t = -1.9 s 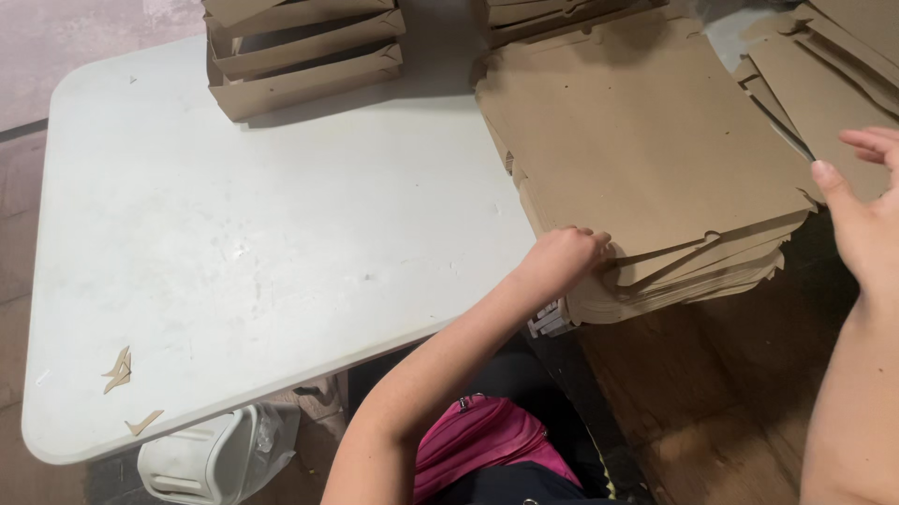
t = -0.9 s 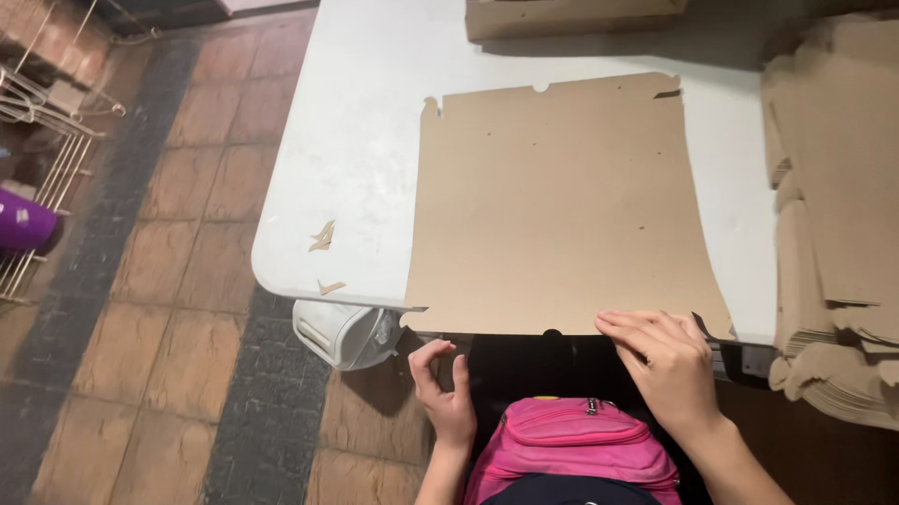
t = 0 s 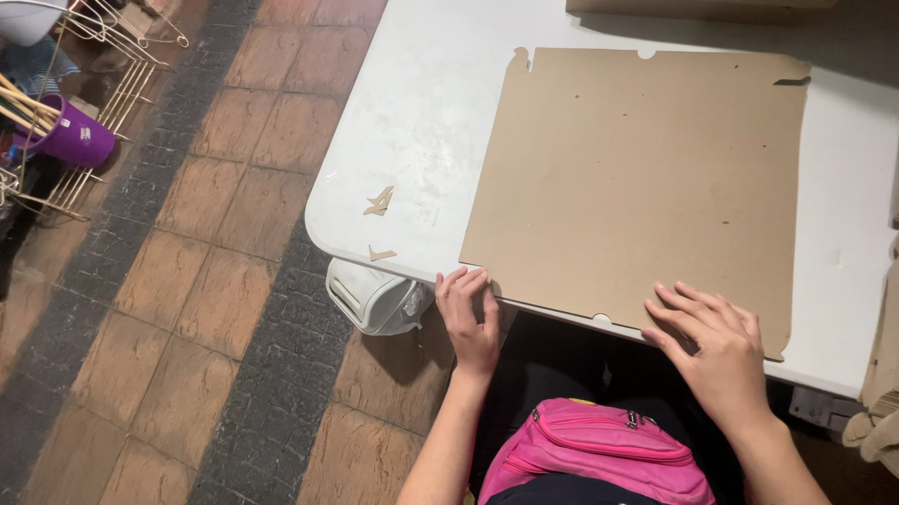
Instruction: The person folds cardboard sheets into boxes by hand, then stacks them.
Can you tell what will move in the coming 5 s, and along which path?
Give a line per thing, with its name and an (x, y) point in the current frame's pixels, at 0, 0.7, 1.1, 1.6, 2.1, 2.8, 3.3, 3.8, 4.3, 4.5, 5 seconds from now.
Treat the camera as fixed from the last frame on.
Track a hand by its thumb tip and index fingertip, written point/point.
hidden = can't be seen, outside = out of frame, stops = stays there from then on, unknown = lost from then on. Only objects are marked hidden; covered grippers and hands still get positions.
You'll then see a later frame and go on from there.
brown cardboard box blank: (639, 189) (627, 197) (613, 203) (598, 193) (601, 191) (629, 221) (631, 198) (645, 193) stops
left hand: (482, 291)/(485, 276) (511, 313)/(516, 316) (490, 318)/(491, 319) (474, 300)/(477, 304) (474, 301)/(478, 306) (562, 338)/(568, 330) (666, 326)/(658, 336) (607, 308)/(570, 311) (606, 288)/(587, 270) (657, 351)/(672, 292) (578, 331)/(557, 269)
right hand: (649, 333)/(650, 309) (808, 380)/(794, 377) (810, 372)/(830, 323) (734, 359)/(744, 307) (742, 312)/(745, 283) (695, 358)/(689, 342) (689, 366)/(694, 333) (723, 324)/(718, 318) (709, 309)/(738, 304) (703, 312)/(731, 307) (706, 315)/(742, 308)

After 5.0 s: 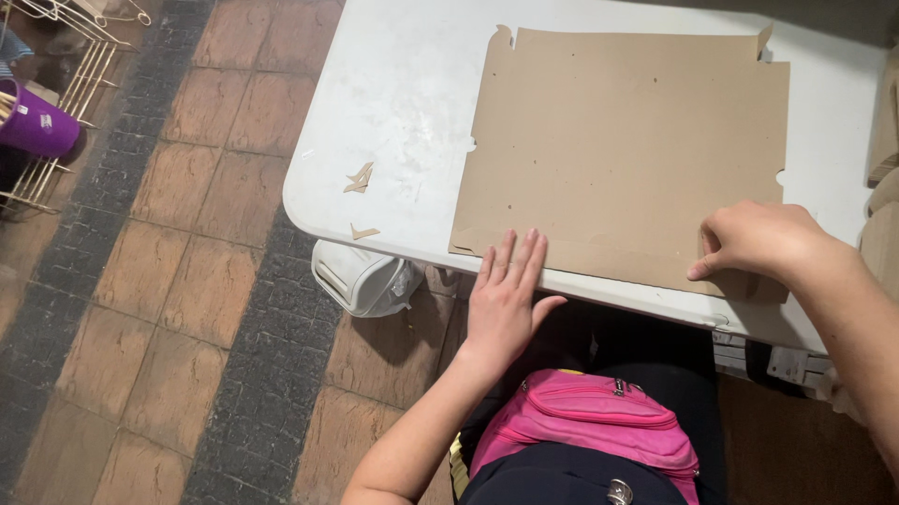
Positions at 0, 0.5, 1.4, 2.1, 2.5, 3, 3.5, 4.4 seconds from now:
brown cardboard box blank: (625, 156) (622, 163) (588, 222) (616, 167) (616, 167) (623, 159) (618, 162) (615, 159)
left hand: (567, 300)/(544, 240) (477, 263)/(473, 233) (500, 330)/(511, 337) (658, 301)/(653, 305) (659, 299)/(655, 306) (574, 329)/(557, 321) (480, 273)/(478, 265) (516, 246)/(485, 244)
right hand: (692, 279)/(727, 270) (621, 287)/(615, 255) (663, 368)/(665, 348) (760, 311)/(759, 284) (755, 283)/(785, 267) (627, 319)/(628, 286) (608, 320)/(601, 276) (698, 288)/(693, 284)

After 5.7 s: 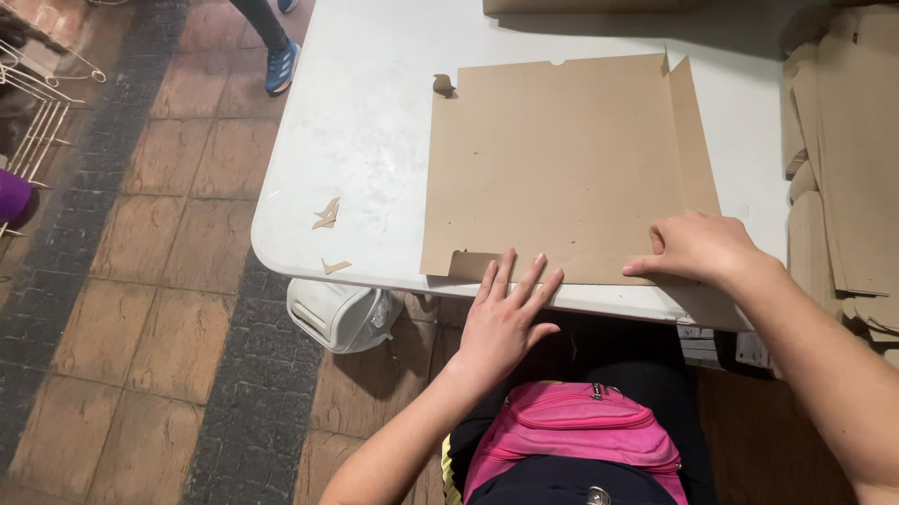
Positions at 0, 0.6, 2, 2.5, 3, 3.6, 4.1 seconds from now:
brown cardboard box blank: (569, 174) (566, 176) (572, 207) (626, 212) (618, 211) (619, 201) (616, 186)
left hand: (562, 331)/(562, 273) (476, 257)/(463, 231) (529, 305)/(526, 312) (577, 360)/(584, 334) (506, 310)/(490, 306) (492, 276)/(481, 289) (528, 264)/(490, 265)
right hand: (623, 271)/(670, 260) (623, 271)/(671, 262) (729, 249)/(699, 234) (691, 366)/(664, 296) (694, 360)/(675, 307) (693, 326)/(708, 326) (662, 291)/(698, 302)

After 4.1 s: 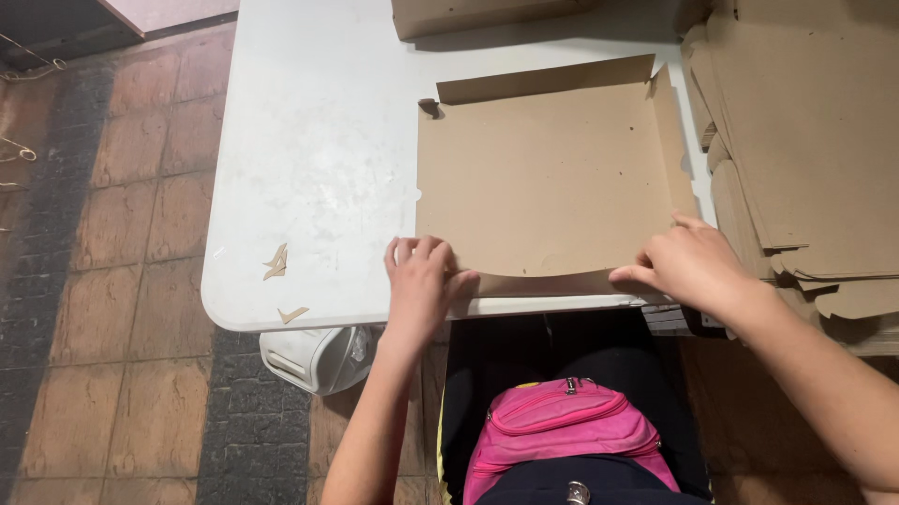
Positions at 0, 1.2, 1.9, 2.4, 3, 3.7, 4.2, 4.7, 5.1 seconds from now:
brown cardboard box blank: (548, 187) (553, 188) (508, 216) (532, 185) (540, 199) (531, 187) (532, 190) (520, 186) (528, 172)
left hand: (481, 275)/(445, 283) (508, 338)/(485, 278) (472, 325)/(470, 334) (512, 349)/(485, 332) (456, 305)/(456, 330) (487, 288)/(457, 283) (557, 337)/(554, 283) (427, 293)/(438, 273) (550, 291)/(533, 285)
right hand: (610, 278)/(646, 282) (593, 275)/(659, 274) (651, 242)/(632, 234) (626, 340)/(612, 278) (640, 323)/(627, 274) (621, 270)/(652, 263) (628, 280)/(651, 259) (609, 263)/(612, 259) (604, 303)/(603, 248)

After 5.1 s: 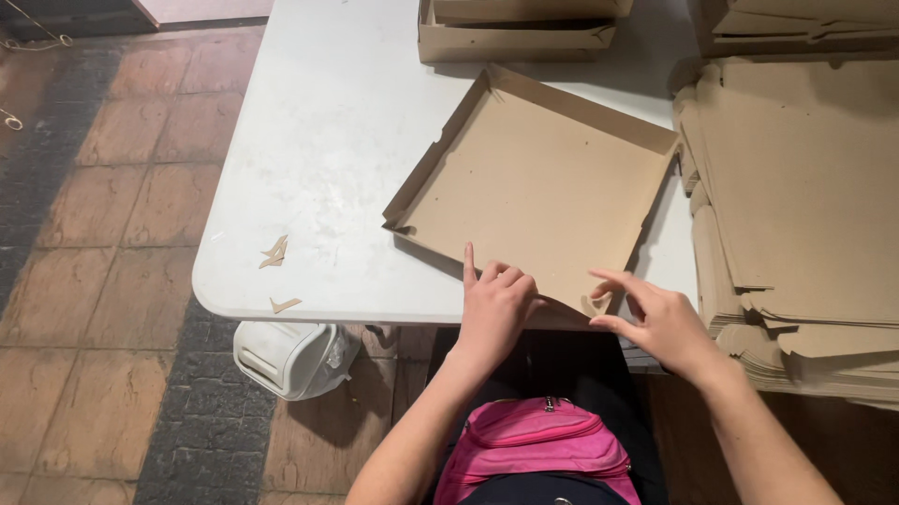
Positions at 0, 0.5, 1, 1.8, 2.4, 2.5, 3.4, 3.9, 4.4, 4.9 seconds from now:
brown cardboard box blank: (534, 189) (527, 191) (541, 186) (545, 180) (529, 197) (520, 200) (525, 197) (523, 193) (511, 196) (511, 193)
left hand: (543, 303)/(527, 296) (592, 305)/(571, 303) (590, 299)/(572, 303) (584, 304)/(572, 301) (446, 302)/(440, 316) (488, 329)/(480, 340) (570, 312)/(555, 312) (568, 314)/(560, 312) (549, 316)/(558, 299) (488, 304)/(476, 307)
right hand: (594, 317)/(596, 267) (628, 314)/(619, 284) (623, 324)/(621, 303) (602, 311)/(609, 311) (659, 299)/(642, 277) (647, 273)/(639, 253) (610, 331)/(608, 312) (595, 323)/(593, 318) (591, 314)/(594, 292) (603, 285)/(603, 260)

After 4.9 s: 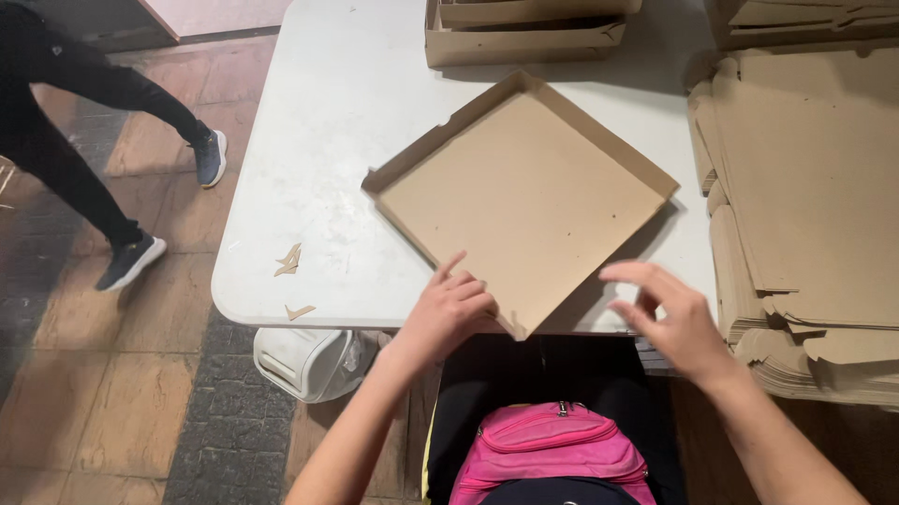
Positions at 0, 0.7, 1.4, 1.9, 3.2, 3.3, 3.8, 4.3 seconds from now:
brown cardboard box blank: (520, 199) (510, 192) (516, 191) (512, 189) (537, 212) (539, 213) (534, 206) (533, 203)
left hand: (499, 311)/(487, 315) (567, 305)/(558, 304) (560, 310)/(558, 304) (565, 295)/(560, 298) (528, 345)/(514, 335) (562, 345)/(547, 339) (579, 325)/(568, 323) (572, 326)/(563, 324)
right hand: (617, 291)/(616, 265) (607, 324)/(606, 317) (604, 307)/(604, 294) (607, 307)/(596, 300) (573, 374)/(566, 341) (572, 383)/(567, 360) (601, 339)/(601, 339) (593, 334)/(603, 332)

